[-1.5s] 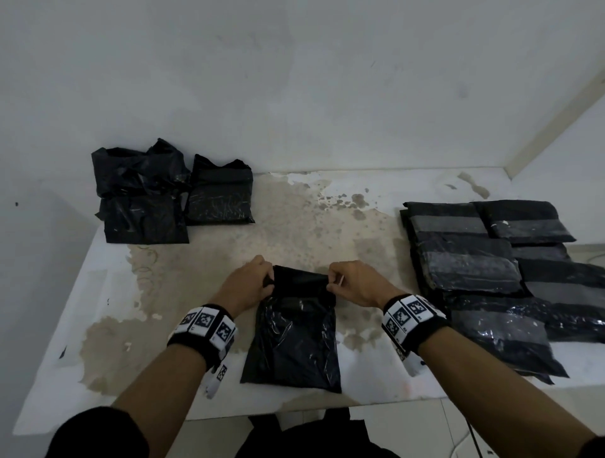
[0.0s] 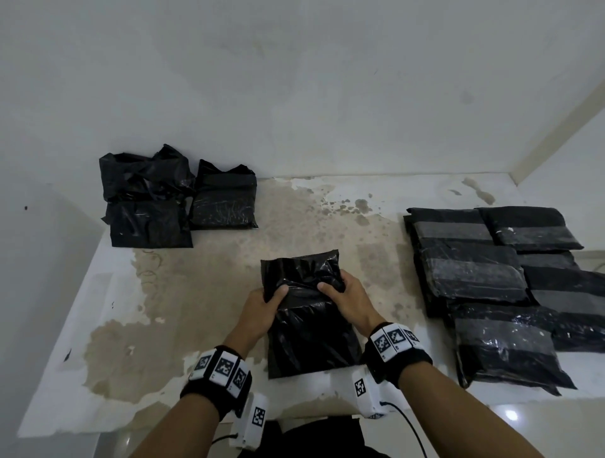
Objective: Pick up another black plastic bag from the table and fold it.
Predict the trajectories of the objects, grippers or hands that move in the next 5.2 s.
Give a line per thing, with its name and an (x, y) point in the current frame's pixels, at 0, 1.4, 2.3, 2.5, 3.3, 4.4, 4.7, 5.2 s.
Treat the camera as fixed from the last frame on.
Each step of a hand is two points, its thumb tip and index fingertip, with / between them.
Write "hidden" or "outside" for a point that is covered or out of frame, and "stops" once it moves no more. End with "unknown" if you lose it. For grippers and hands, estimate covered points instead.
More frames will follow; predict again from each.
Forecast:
black plastic bag: (308, 314) (317, 347) (320, 330) (319, 323) (316, 317) (325, 321) (315, 319) (313, 320)
left hand: (286, 284)/(290, 292) (289, 306)/(291, 304) (283, 270)/(279, 277) (282, 266)/(277, 271) (280, 291)/(279, 289) (297, 307)/(297, 289) (307, 324)/(299, 301) (304, 322)/(284, 297)
right hand: (319, 283)/(321, 276) (351, 282)/(345, 292) (356, 267)/(348, 277) (339, 281)/(341, 276) (356, 285)/(348, 281) (347, 308)/(352, 303) (314, 325)/(317, 300) (328, 324)/(345, 297)

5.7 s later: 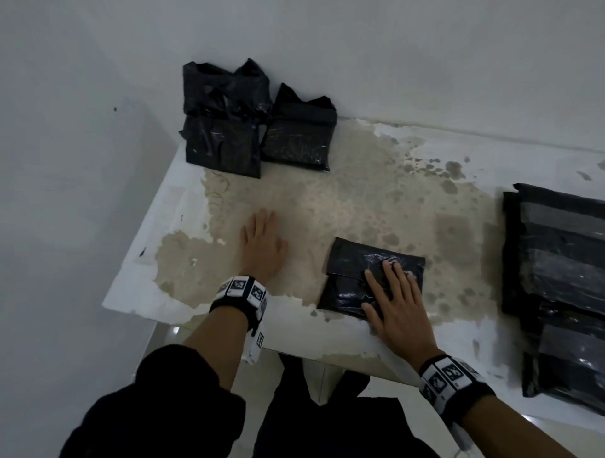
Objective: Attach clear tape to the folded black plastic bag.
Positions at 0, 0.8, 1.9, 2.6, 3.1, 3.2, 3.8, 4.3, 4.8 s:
clear tape strip: hidden hidden (238, 215) (379, 262) (374, 260) (373, 265) (374, 281) (371, 285) (373, 286)
left hand: (281, 239)/(271, 211) (247, 222)/(250, 202) (251, 205)/(250, 210) (366, 228)/(366, 236) (330, 236)/(334, 245) (330, 240)/(332, 250) (328, 266)/(328, 272) (325, 270)/(326, 277) (322, 274)/(316, 258)
right hand: (365, 301)/(372, 271) (367, 301)/(373, 273) (360, 306)/(367, 278) (400, 253)/(374, 268) (424, 271)/(416, 268) (423, 271)/(415, 267) (426, 289)/(423, 290) (420, 294)/(415, 294) (428, 297)/(430, 286)

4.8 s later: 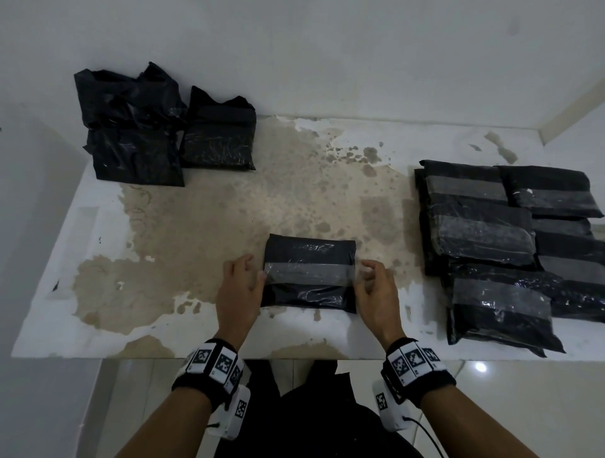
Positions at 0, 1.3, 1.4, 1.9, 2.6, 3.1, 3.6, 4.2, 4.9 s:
black plastic bag: (310, 273) (308, 273) (308, 274) (316, 266) (326, 267) (344, 267) (356, 253) (375, 187) (372, 189)
clear tape strip: (310, 274) (309, 274) (309, 275) (316, 266) (325, 269) (345, 268) (357, 253) (375, 187) (372, 188)
left hand: (259, 271)/(252, 257) (303, 298)/(289, 268) (303, 298)/(288, 267) (286, 264)/(279, 250) (287, 258)/(300, 271) (306, 265)/(299, 266) (289, 287)/(280, 263) (288, 285)/(281, 268) (212, 142)/(185, 139)
right hand: (360, 274)/(361, 264) (342, 274)/(340, 263) (338, 271)/(332, 267) (345, 263)/(332, 259) (357, 263)/(340, 262) (371, 262)/(373, 260) (342, 286)/(341, 259) (366, 213)/(360, 193) (352, 215)/(362, 199)

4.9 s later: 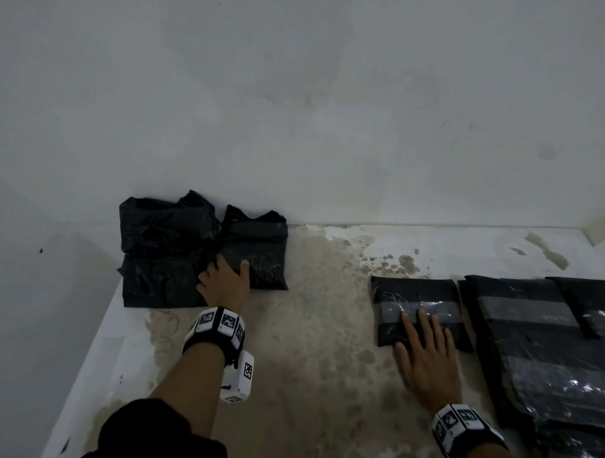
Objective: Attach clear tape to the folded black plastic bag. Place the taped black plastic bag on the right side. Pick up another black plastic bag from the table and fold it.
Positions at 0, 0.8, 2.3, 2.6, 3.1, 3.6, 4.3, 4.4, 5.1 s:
black plastic bag with scribbles: (253, 251) (293, 357) (281, 447) (278, 441) (280, 444) (285, 436) (285, 418) (286, 416) (289, 438)
left hand: (245, 262)/(217, 257) (260, 369)/(257, 353) (255, 386)/(253, 365) (242, 372)/(248, 367) (259, 371)/(255, 364) (252, 359)/(245, 368) (253, 361)/(246, 349) (264, 383)/(265, 377) (256, 374)/(264, 378)
right hand: (398, 342)/(404, 318) (402, 340)/(406, 313) (301, 394)/(306, 376) (323, 383)/(321, 377) (334, 379)/(323, 379) (343, 360)/(342, 367) (315, 377)/(316, 377) (317, 376)/(317, 375) (335, 384)/(328, 381)

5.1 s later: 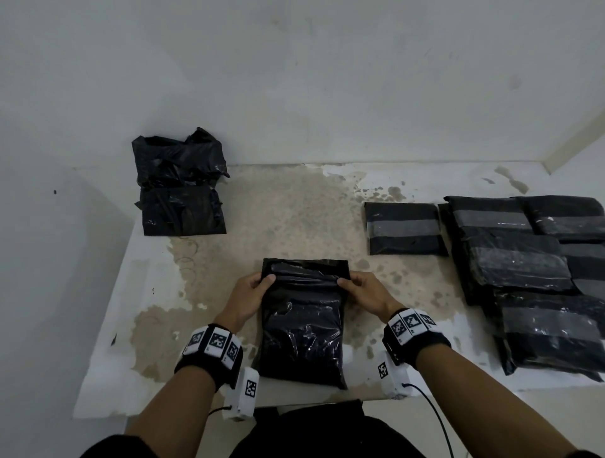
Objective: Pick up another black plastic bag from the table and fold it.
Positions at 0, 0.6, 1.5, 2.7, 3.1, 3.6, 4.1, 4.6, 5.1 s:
black plastic bag with scribbles: (303, 321) (303, 315) (305, 308) (304, 322) (304, 323) (305, 321) (308, 320) (307, 320) (314, 320)
left hand: (273, 276)/(280, 279) (265, 269)/(269, 272) (264, 254)/(267, 256) (264, 297)/(267, 296) (263, 296)/(268, 294) (309, 329)/(302, 300) (287, 320)/(268, 293) (283, 322)/(267, 293) (188, 303)/(178, 284)
right hand: (339, 282)/(332, 281) (345, 272)/(341, 277) (347, 255)/(342, 260) (344, 293)/(342, 292) (347, 301)/(342, 297) (318, 311)/(315, 293) (324, 328)/(338, 299) (310, 328)/(312, 299) (301, 337)/(303, 307)

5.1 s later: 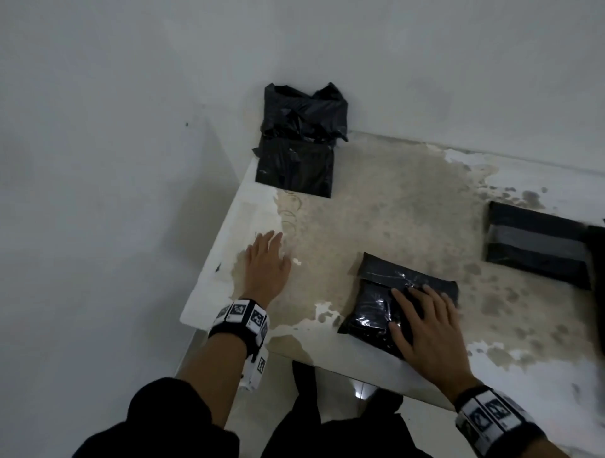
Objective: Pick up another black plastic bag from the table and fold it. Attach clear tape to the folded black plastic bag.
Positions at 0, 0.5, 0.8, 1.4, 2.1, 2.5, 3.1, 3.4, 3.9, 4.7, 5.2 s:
clear tape strip: hidden hidden hidden (257, 237) (414, 269) (427, 275) (409, 281) (404, 287) (402, 286) (410, 286) (408, 287)
left hand: (286, 255)/(279, 235) (267, 225)/(271, 203) (267, 216)/(269, 215) (269, 231)/(266, 229) (408, 243)/(401, 231) (399, 239)/(393, 232) (368, 265)/(367, 264) (362, 270)/(362, 271) (362, 270)/(363, 272) (398, 302)/(400, 286) (394, 309)/(396, 288)
right hand: (394, 323)/(400, 294) (392, 323)/(398, 289) (392, 321)/(397, 289) (393, 316)/(397, 286) (416, 292)/(412, 293) (439, 286)/(437, 296) (454, 294)/(449, 300) (448, 299)/(448, 305) (446, 301)/(444, 305) (424, 304)/(424, 293) (402, 314)/(410, 296)

